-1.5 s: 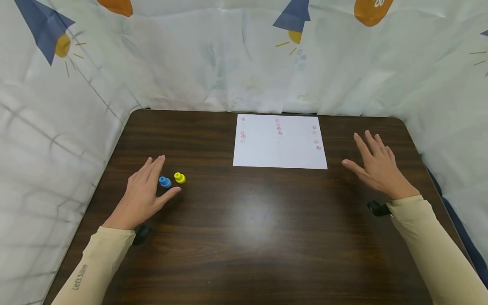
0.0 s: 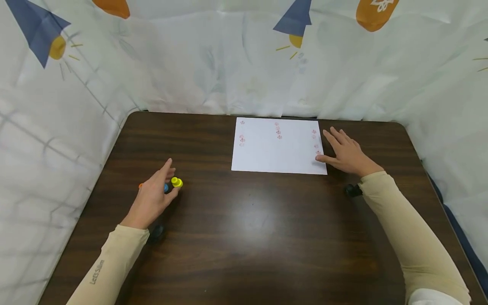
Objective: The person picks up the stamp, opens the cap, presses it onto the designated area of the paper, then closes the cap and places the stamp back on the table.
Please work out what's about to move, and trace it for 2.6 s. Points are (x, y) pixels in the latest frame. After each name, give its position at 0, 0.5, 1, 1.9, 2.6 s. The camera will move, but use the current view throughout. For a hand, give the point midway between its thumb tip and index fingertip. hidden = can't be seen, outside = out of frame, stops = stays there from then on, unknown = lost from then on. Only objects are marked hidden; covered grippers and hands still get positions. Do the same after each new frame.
yellow stamp: (176, 181) (176, 181) (181, 186) (181, 187) (187, 192)
yellow stamp cap: (179, 185) (179, 185) (184, 189) (184, 191) (190, 196)
left hand: (165, 175) (169, 176) (174, 181) (174, 184) (180, 189)
right hand: (315, 145) (309, 149) (307, 151) (307, 154) (308, 160)

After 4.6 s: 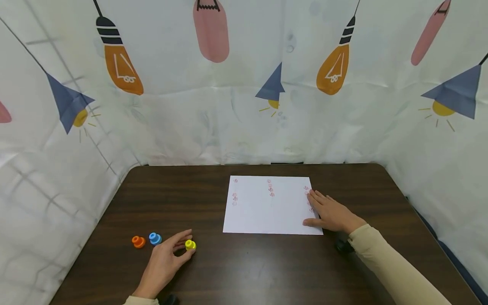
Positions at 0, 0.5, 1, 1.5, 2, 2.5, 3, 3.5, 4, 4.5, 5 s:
yellow stamp: (189, 245) (192, 243) (198, 234) (207, 223) (218, 216) (228, 210) (235, 204) (245, 199) (256, 197) (268, 196) (278, 194)
yellow stamp cap: (192, 247) (196, 246) (202, 236) (212, 226) (222, 219) (233, 213) (240, 207) (249, 203) (262, 200) (275, 198) (285, 196)
white paper with red stamp marks: (271, 205) (272, 207) (271, 210) (270, 214) (269, 217) (264, 221) (264, 224) (264, 222) stops
left hand: (184, 243) (188, 242) (192, 233) (202, 225) (212, 217) (223, 212) (230, 206) (239, 201) (251, 199) (263, 198) (273, 195)

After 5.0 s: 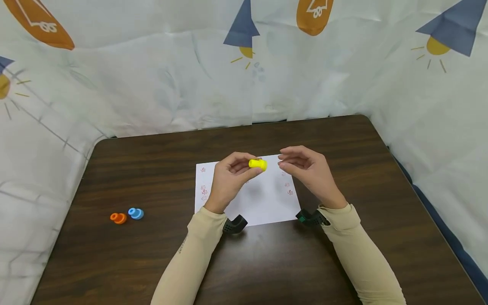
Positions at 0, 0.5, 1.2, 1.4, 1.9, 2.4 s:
yellow stamp: (256, 164) (262, 167) stops
yellow stamp cap: (264, 165) (270, 170) stops
right hand: (274, 160) (268, 168) (265, 173) stops

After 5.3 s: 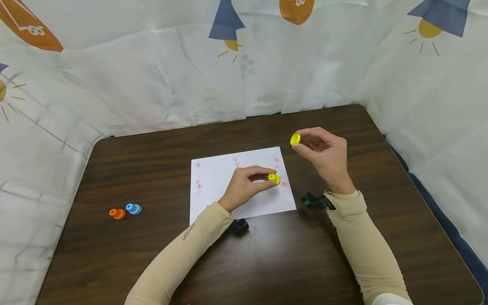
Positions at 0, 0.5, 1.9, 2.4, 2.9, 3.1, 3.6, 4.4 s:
yellow stamp: (274, 179) (281, 185) (287, 188) stops
left hand: (269, 180) (276, 188) (282, 191) stops

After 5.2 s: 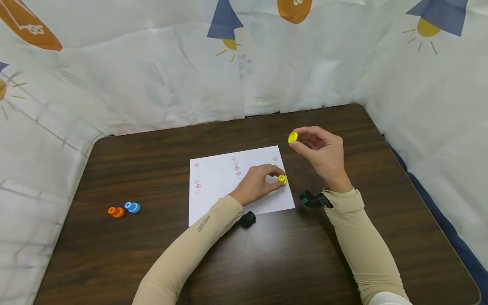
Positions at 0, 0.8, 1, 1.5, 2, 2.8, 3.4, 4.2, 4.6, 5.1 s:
yellow stamp: (282, 180) (262, 180) (257, 181) (244, 181) (239, 179) (232, 176) (225, 172) stops
yellow stamp cap: (293, 137) (278, 146) (274, 149) (262, 157) (250, 164) (237, 164) (235, 169) (235, 172) stops
left hand: (278, 181) (257, 183) (252, 183) (240, 185) (233, 182) (227, 179) (219, 174) stops
right hand: (287, 138) (272, 147) (268, 150) (257, 161) (244, 167) (231, 168) (229, 173) (227, 175) stops

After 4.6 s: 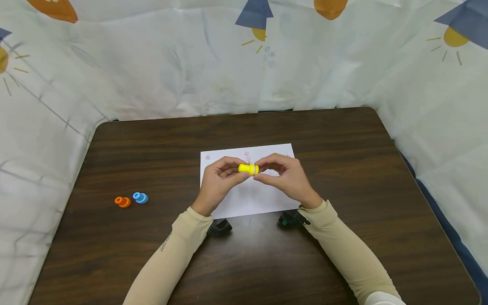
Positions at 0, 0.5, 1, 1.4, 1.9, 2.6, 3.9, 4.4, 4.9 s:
yellow stamp: (246, 169) (247, 170) (247, 170) (247, 170) (249, 174) (212, 164) (133, 161) (119, 164) (119, 169)
yellow stamp cap: (256, 170) (255, 170) (255, 171) (257, 171) (258, 176) (220, 167) (141, 164) (125, 166) (125, 171)
left hand: (239, 170) (240, 171) (240, 171) (241, 171) (241, 175) (204, 166) (123, 164) (108, 165) (108, 171)
right hand: (248, 174) (247, 175) (247, 175) (248, 175) (249, 177) (271, 166) (282, 182) (283, 183) unknown

